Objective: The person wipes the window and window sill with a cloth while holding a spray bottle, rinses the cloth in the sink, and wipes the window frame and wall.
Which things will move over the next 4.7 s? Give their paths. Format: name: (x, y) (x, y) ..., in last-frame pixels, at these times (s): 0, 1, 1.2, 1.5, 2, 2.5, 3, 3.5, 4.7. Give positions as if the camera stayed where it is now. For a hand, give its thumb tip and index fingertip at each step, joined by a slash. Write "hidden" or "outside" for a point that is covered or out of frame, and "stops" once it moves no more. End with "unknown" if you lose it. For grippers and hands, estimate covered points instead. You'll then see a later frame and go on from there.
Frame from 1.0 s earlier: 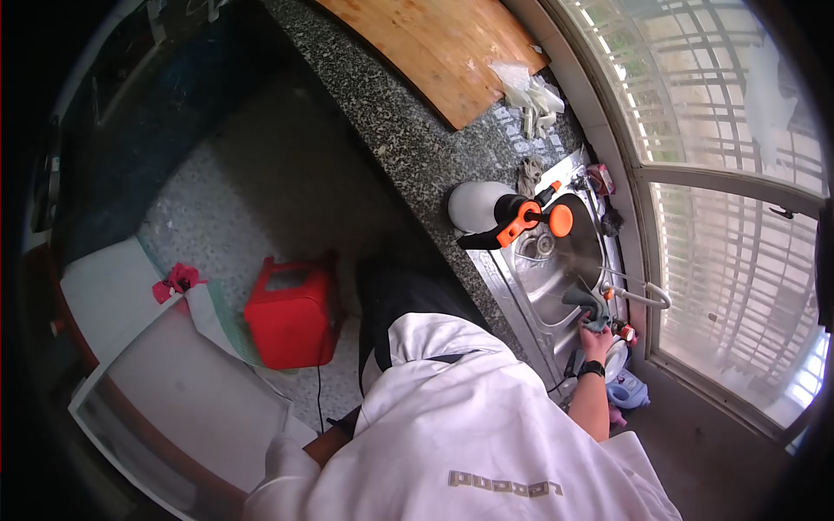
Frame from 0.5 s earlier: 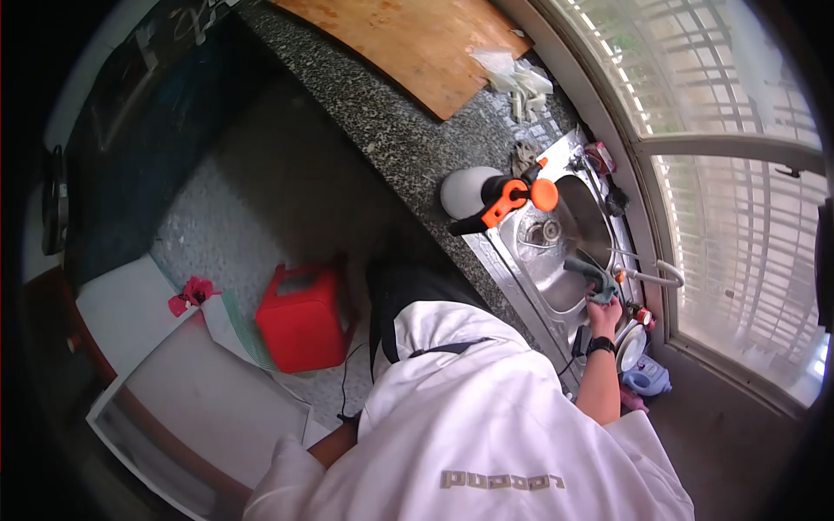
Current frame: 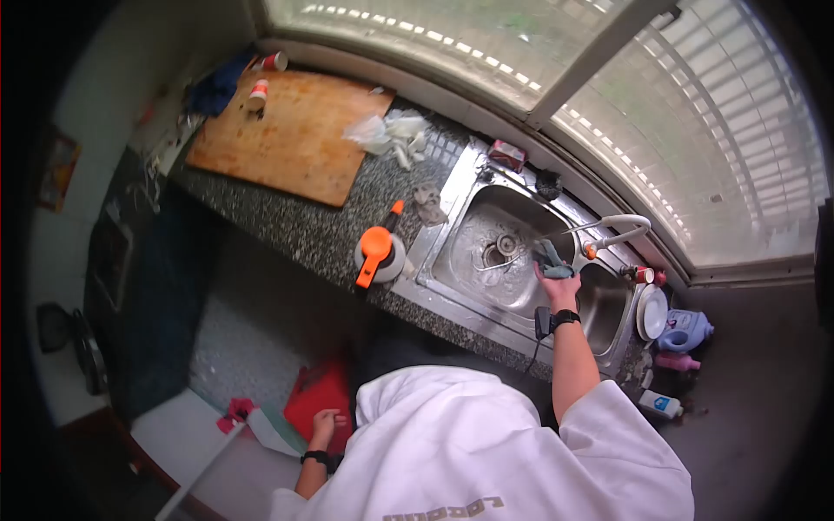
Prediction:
grey-green cloth: (551, 260) (533, 233) (541, 232) (549, 231) (570, 243) (574, 269) (565, 283) (542, 315) (392, 146)
white spray bottle with orange pump: (380, 255) (380, 255) (380, 255) (380, 255) (380, 255) (379, 257) (383, 256) (299, 290) (157, 282)
left hand: (334, 407)/(339, 407) (402, 339)/(402, 337) (403, 337)/(403, 335) (412, 335)/(412, 334) (412, 329)/(412, 328) (379, 299)/(349, 287) (377, 278)/(374, 286) (256, 309)/(269, 325) (129, 284)/(137, 290)
right hand: (573, 265)/(562, 253) (547, 228)/(541, 222) (554, 226)/(547, 217) (558, 215)/(545, 221) (577, 234)/(572, 232) (592, 253)/(580, 258) (570, 251)/(559, 259) (539, 299)/(542, 294) (419, 134)/(402, 118)

